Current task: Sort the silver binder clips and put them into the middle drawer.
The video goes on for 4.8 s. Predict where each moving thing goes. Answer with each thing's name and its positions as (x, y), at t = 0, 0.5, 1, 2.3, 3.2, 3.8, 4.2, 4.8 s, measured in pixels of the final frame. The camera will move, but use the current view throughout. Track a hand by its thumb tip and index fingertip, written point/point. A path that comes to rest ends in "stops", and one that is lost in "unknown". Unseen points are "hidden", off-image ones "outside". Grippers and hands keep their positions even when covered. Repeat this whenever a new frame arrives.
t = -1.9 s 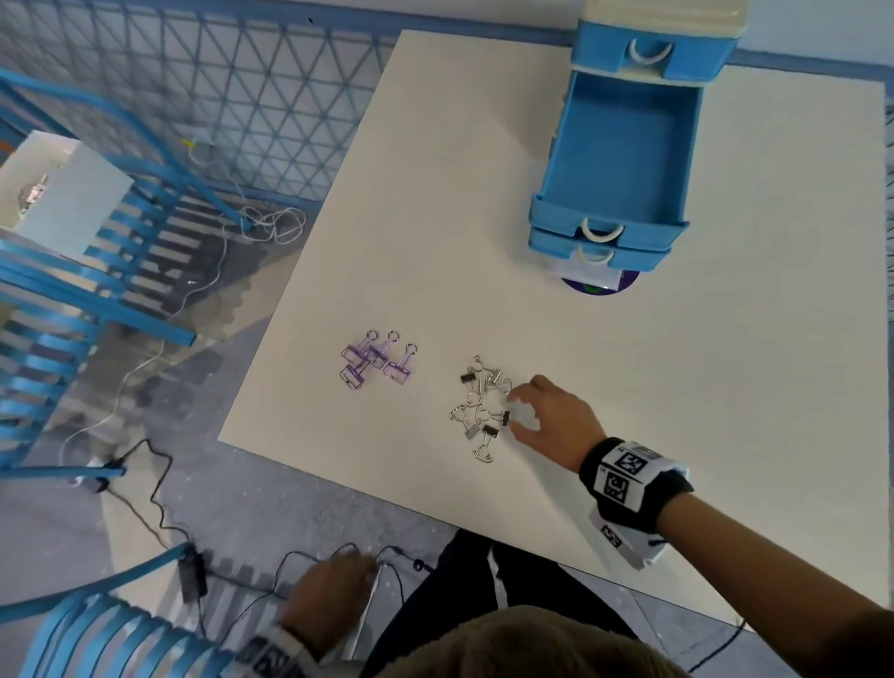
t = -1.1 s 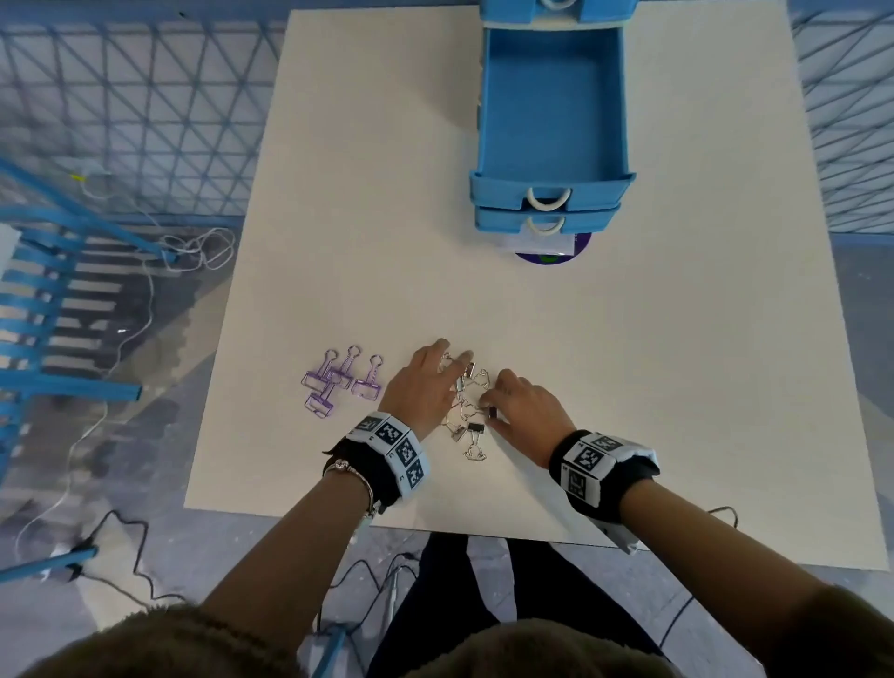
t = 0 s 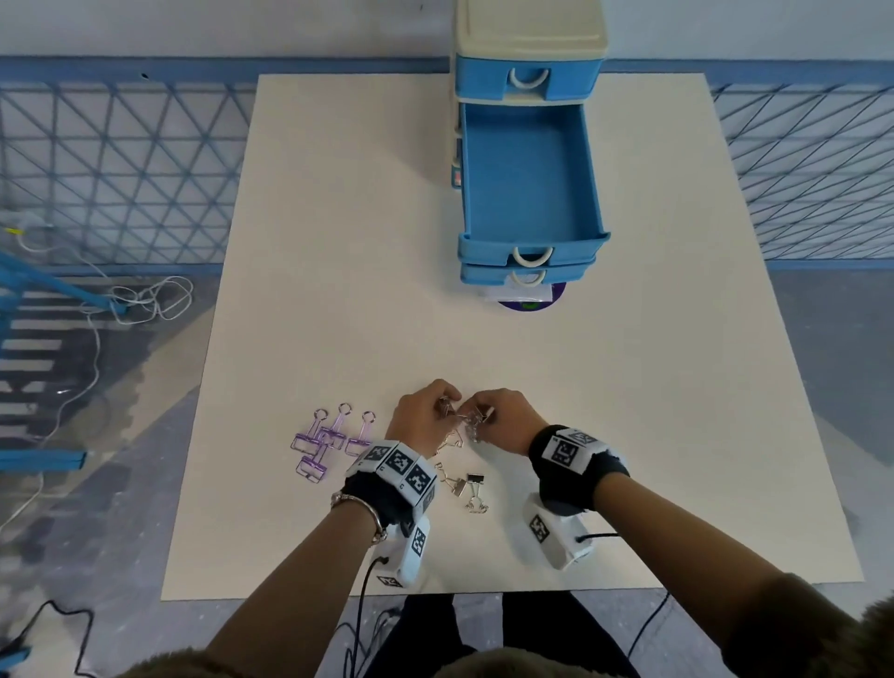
bunch of silver binder clips: (447, 410) (482, 306) (498, 165) (487, 174) stops
silver binder clip: (479, 418) (513, 326) (550, 171) (543, 161) stops
bunch of silver binder clips: (462, 482) (462, 482) (462, 482) (462, 482) (452, 474) (461, 468) (482, 455) (523, 426)
left hand: (459, 419)/(458, 401) (504, 316)/(507, 294) (520, 164)/(515, 148) (438, 460)/(453, 437) (428, 536)/(430, 491) (450, 483)/(448, 462) (471, 465)/(471, 450) (501, 430)/(505, 423)
right hand: (480, 426)/(462, 415) (523, 323)/(512, 315) (577, 154)/(572, 131) (480, 493)/(477, 458) (460, 488)/(460, 452) (470, 482)/(465, 436) (473, 473)/(475, 433) (509, 433)/(529, 417)

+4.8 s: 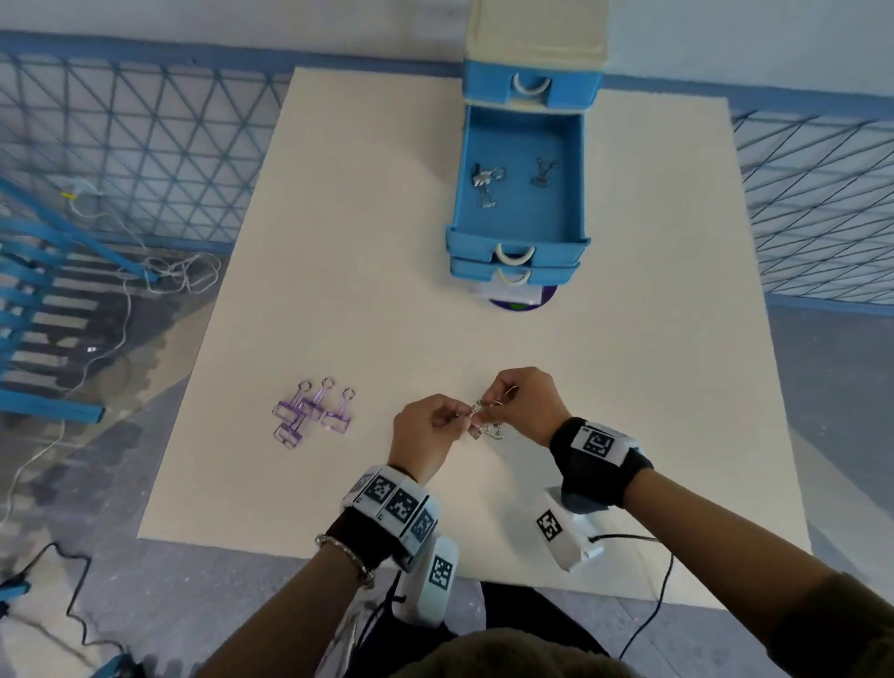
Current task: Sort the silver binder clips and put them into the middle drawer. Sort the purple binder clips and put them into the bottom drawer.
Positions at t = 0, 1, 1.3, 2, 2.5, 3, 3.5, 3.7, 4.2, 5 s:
bunch of silver binder clips: (483, 418) (526, 188) (526, 188) (526, 188) (526, 188) (526, 188) hidden hidden hidden hidden
blue plastic drawer with white handle: (521, 186) (521, 186) (521, 186) hidden hidden hidden hidden hidden hidden (517, 129)
left hand: (465, 421)/(469, 414) (473, 320)/(485, 324) unknown
right hand: (472, 424)/(490, 409) (592, 220)/(585, 196) unknown

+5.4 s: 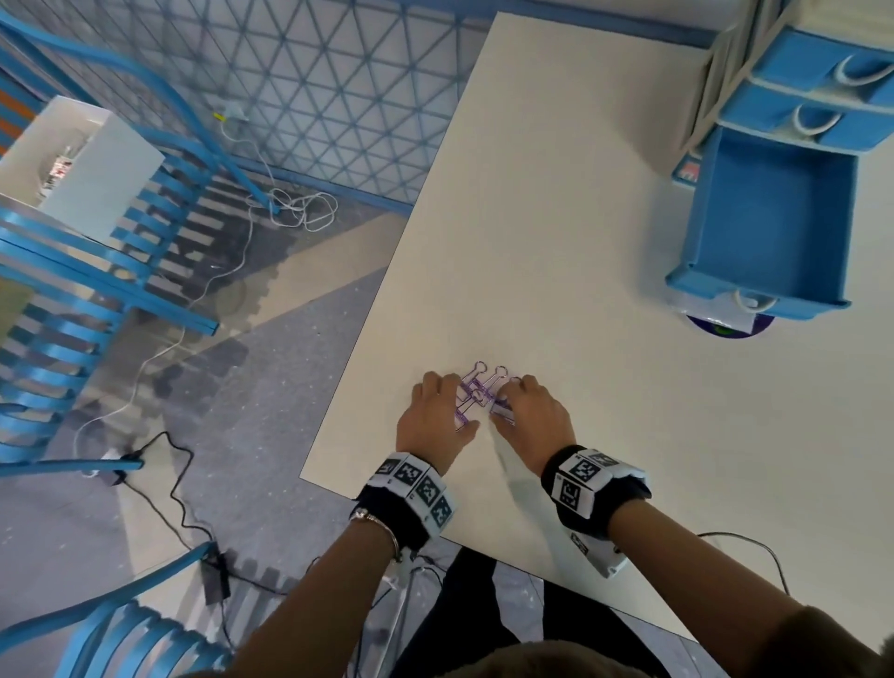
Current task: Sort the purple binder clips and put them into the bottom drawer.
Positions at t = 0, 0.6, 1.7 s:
bunch of purple binder clips: (481, 396) (478, 383) (623, 394)
left hand: (475, 420)/(459, 380) (465, 392)/(473, 363) (623, 404)/(612, 377)
right hand: (496, 410)/(501, 395) (475, 397)/(483, 373) (637, 428)/(637, 403)

